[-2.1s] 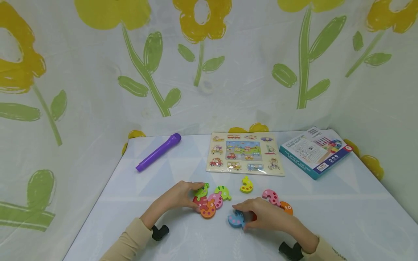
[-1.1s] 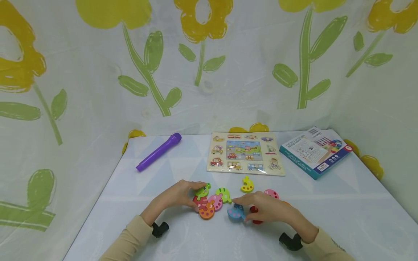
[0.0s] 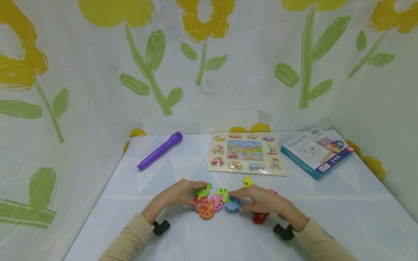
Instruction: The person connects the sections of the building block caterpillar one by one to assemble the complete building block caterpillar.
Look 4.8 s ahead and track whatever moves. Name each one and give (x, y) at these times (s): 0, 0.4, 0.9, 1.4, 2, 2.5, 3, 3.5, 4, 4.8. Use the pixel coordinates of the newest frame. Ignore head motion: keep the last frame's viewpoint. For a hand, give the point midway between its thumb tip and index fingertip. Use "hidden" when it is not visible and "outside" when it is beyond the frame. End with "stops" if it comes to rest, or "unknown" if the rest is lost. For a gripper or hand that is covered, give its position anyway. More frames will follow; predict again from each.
blue caterpillar block: (232, 206) (231, 205) (231, 205) (232, 205) (233, 203) (232, 198) (232, 194) stops
right hand: (233, 205) (232, 205) (233, 202) (240, 196) (244, 190) (246, 188) (245, 185) (246, 186) (245, 186) (246, 189)

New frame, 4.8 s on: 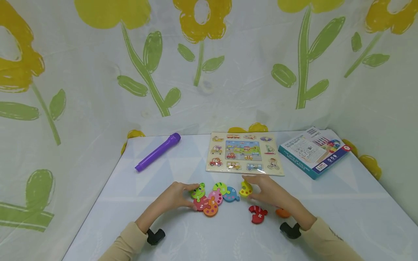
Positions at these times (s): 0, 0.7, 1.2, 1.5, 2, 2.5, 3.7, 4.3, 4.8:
yellow caterpillar block: (246, 190) (240, 198) stops
right hand: (244, 189) (238, 197) (238, 196) (240, 196) (242, 196) (244, 200) (251, 214) stops

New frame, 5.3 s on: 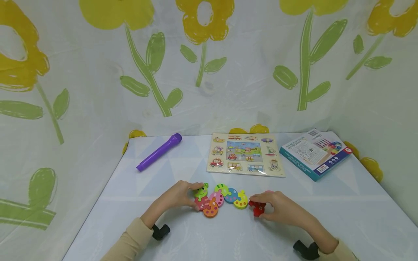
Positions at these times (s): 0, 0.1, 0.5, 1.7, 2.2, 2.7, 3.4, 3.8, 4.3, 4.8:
red caterpillar block: (257, 207) (257, 206) (256, 203) (250, 197) stops
right hand: (253, 211) (253, 209) (252, 206) (248, 200) (246, 200) (245, 200) (249, 201) (254, 203) (259, 204) (265, 201)

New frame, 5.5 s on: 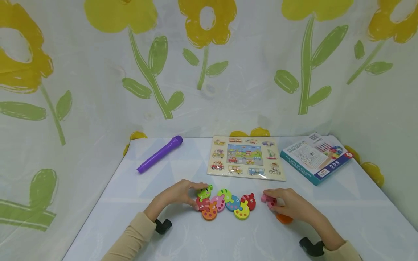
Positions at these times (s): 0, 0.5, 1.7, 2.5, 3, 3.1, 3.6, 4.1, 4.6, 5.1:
pink caterpillar block: (269, 200) (263, 196) (255, 193) stops
right hand: (265, 203) (260, 200) (251, 196) (252, 197) (260, 200) (264, 201) (274, 213) (282, 218) stops

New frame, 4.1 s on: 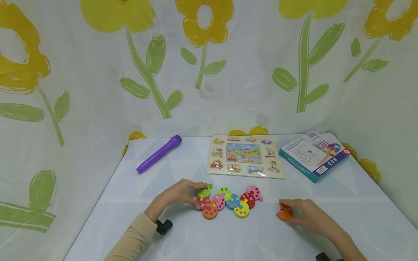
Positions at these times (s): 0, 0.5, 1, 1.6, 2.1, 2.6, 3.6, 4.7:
orange caterpillar tail block: (285, 212) (284, 213) (284, 213) (275, 207) (268, 202) (264, 199) stops
right hand: (281, 215) (281, 216) (281, 216) (273, 208) (266, 203) (262, 201) stops

